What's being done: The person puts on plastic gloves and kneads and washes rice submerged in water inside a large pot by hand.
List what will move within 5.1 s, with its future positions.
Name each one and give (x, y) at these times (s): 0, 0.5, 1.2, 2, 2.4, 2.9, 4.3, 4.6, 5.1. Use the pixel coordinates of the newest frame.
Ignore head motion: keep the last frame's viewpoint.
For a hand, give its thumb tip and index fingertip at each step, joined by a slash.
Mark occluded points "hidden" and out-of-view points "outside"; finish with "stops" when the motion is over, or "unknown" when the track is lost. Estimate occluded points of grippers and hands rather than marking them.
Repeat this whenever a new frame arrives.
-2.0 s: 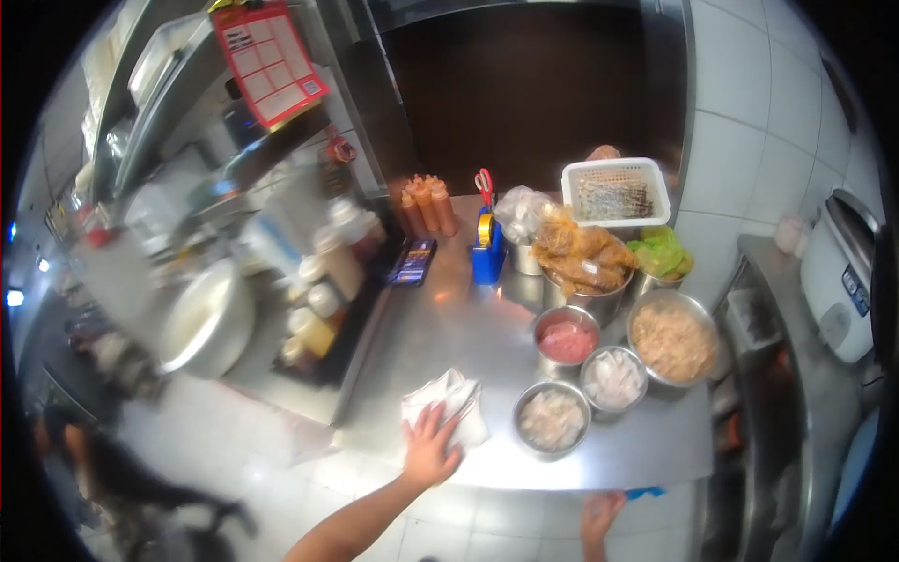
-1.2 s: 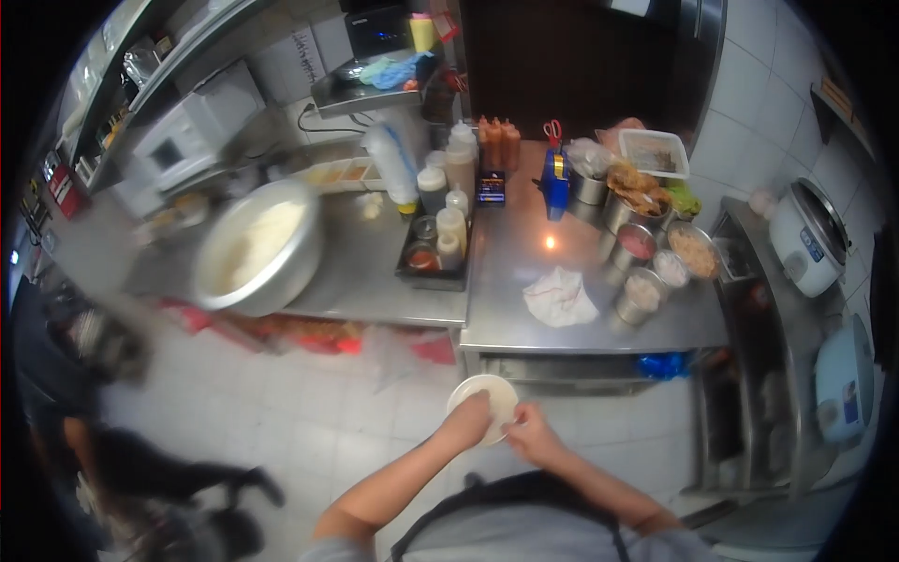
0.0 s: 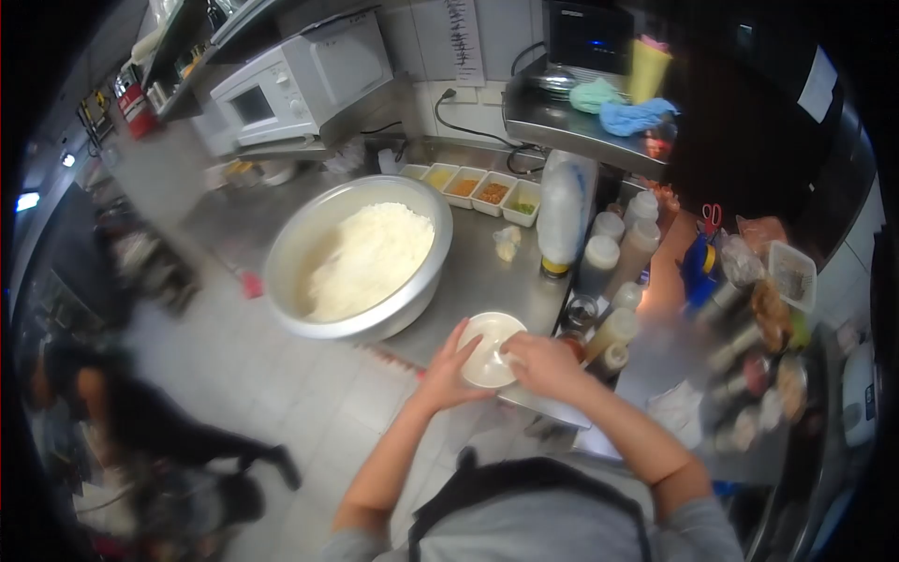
white paper bowl: (492, 350) (496, 343) (499, 344) (499, 344) (497, 343) hidden (713, 354) (724, 339) (725, 338)
clear plastic glove: hidden hidden hidden hidden (492, 355) (520, 359) (636, 513) (650, 542) (643, 527)
left hand: (491, 397)/(482, 337) (480, 385)/(480, 322) stops
right hand: (512, 368)/(504, 360) (496, 344)/(497, 342) (493, 346)/(502, 344) (491, 353)/(502, 347) (501, 343)/(504, 341) (507, 314)/(509, 316) (648, 482)/(648, 481) (663, 504)/(660, 505) (652, 489)/(650, 489)

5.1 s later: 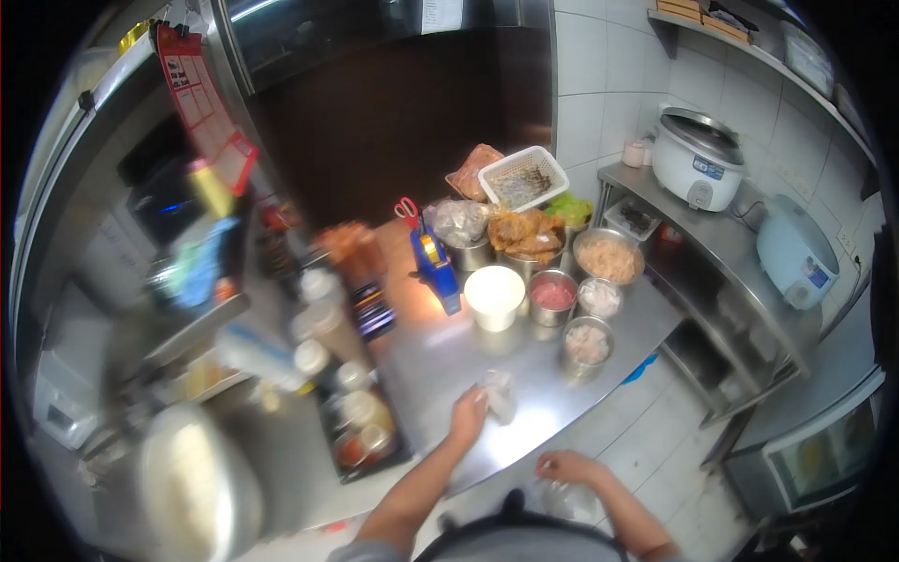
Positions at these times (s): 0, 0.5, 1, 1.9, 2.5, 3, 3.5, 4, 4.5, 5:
white cleaning cloth: (497, 395) (475, 401) (460, 419) (462, 437) stops
clear plastic glove: (567, 500) (565, 512) (536, 513) (309, 502) (307, 501) (333, 557) outside outside outside outside
clear plastic glove: hidden hidden hidden (307, 464) (291, 444) stops
left hand: (487, 400)/(489, 387) (485, 414)/(480, 395) (471, 417)/(458, 412) (273, 460)/(275, 460) (287, 488)/(290, 477) (319, 541)/(315, 549) outside outside outside outside
right hand: (537, 474)/(542, 470) (549, 497)/(554, 492) (513, 492)/(511, 487) (296, 453)/(298, 444) (307, 467)/(299, 455) (324, 530)/(319, 519) outside outside outside outside

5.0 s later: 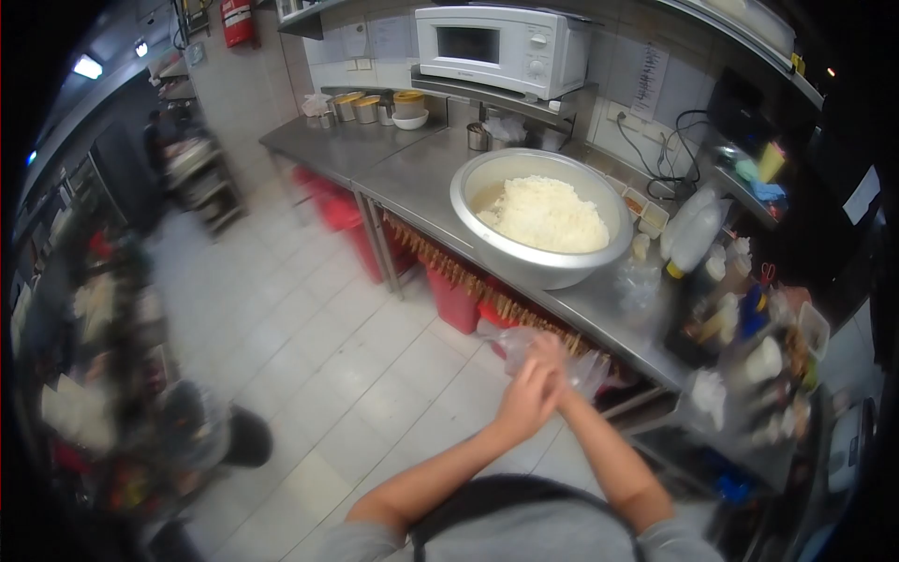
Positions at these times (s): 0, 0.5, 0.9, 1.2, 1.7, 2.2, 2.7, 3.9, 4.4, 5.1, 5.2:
clear plastic glove: (541, 357) (558, 346) (602, 342) (642, 315) hidden hidden hidden hidden hidden hidden hidden
clear plastic glove: (638, 282) (638, 282) (638, 282) (638, 282) (623, 298) (594, 361) (515, 381) (444, 360) (501, 344) hidden hidden
left hand: (557, 379)/(553, 365) (580, 422)/(589, 412) (617, 452)/(634, 447) (630, 411)/(642, 407) (577, 321)/(589, 333) (564, 361)/(562, 358) (524, 401)/(510, 396) (412, 336)/(438, 305) (456, 305)/(515, 268) (771, 323)/(764, 335) (777, 314)/(768, 326)
right hand: (514, 368)/(520, 340) (592, 308)/(546, 292) (629, 304)/(589, 287) (627, 298)/(646, 288) (646, 314)/(646, 316) (623, 382)/(630, 376) (533, 395)/(543, 400) (457, 434)/(446, 431) (476, 442)/(468, 418) (773, 281)/(768, 277) (784, 256)/(779, 252)

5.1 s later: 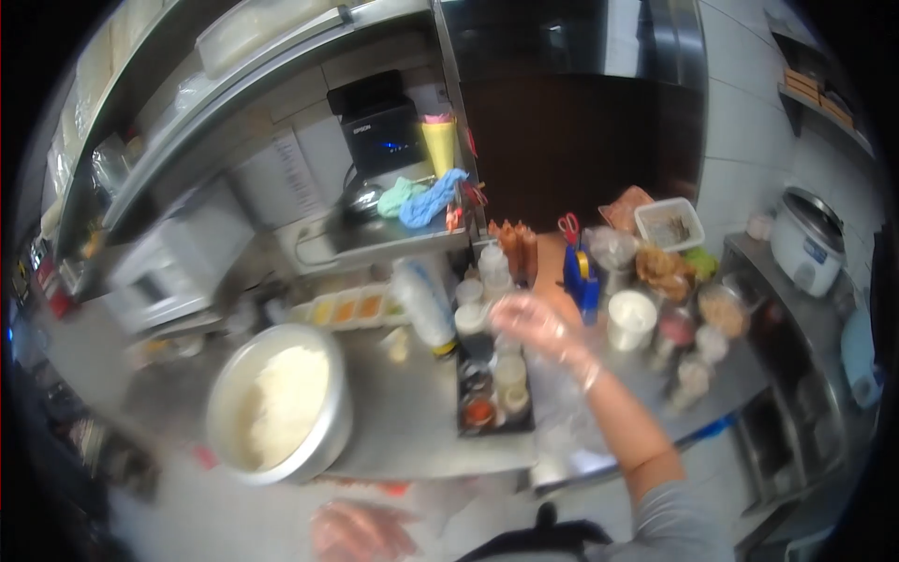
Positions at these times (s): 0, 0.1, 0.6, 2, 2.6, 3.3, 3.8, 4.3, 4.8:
left hand: outside/(365, 560) (373, 523)/(399, 520) (388, 465)/(407, 457) (475, 314)/(481, 329) (494, 338)/(494, 329) (442, 352)/(444, 354) (446, 355)/(449, 358) stops
right hand: (494, 327)/(487, 323) (519, 246)/(513, 246) (480, 198)/(484, 199) (576, 290)/(574, 300) (569, 267)/(528, 280) (483, 196)/(484, 198) (482, 192)/(483, 196) (488, 188)/(487, 191) (489, 194)/(488, 196)

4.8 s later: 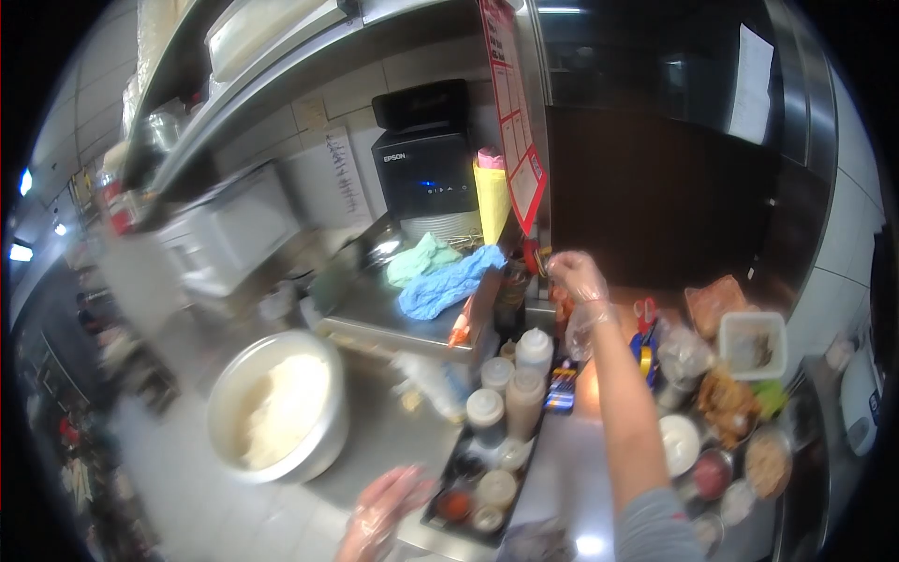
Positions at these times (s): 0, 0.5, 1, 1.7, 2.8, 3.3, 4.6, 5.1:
small clear squeeze bottle: (511, 455) (511, 455) (511, 455) (511, 455) (497, 438) (437, 453) hidden hidden
left hand: (409, 480)/(417, 474) (427, 468)/(437, 453) (320, 512)/(340, 523) (215, 548)/(270, 561) (381, 452)/(427, 455) (395, 439)/(445, 446) (252, 434)/(262, 412) (229, 371)/(227, 356)
right hand: (552, 267)/(552, 267) (571, 324)/(569, 320) (403, 517)/(396, 508) outside/(291, 550) (486, 459)/(488, 424) (462, 461)/(438, 442) (229, 412)/(247, 382) (288, 385)/(296, 382)

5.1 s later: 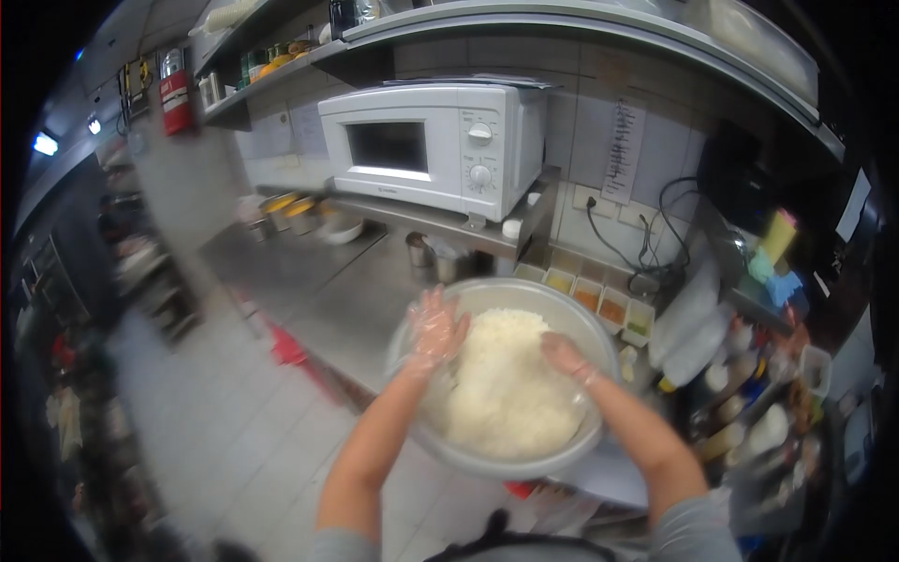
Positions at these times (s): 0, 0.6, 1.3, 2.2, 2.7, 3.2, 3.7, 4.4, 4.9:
mass of white rice: (508, 384) (508, 390) (504, 416) (506, 419) (505, 404) (500, 403) (499, 402) (502, 403) (509, 409)
left hand: (466, 318)/(452, 296) (454, 285)/(439, 279) (472, 411)/(492, 361) (480, 381)/(490, 366) (510, 348)/(509, 333) (487, 322)/(482, 342) (521, 365)/(522, 333) (487, 316)/(482, 328) (468, 352)/(466, 336)
right hand: (537, 345)/(535, 343) (507, 308)/(508, 321) (505, 416)/(484, 373) (496, 392)/(500, 367) (490, 375)/(496, 368) (489, 348)/(495, 341) (526, 342)/(517, 348) (472, 379)/(472, 356) (456, 402)/(443, 373)

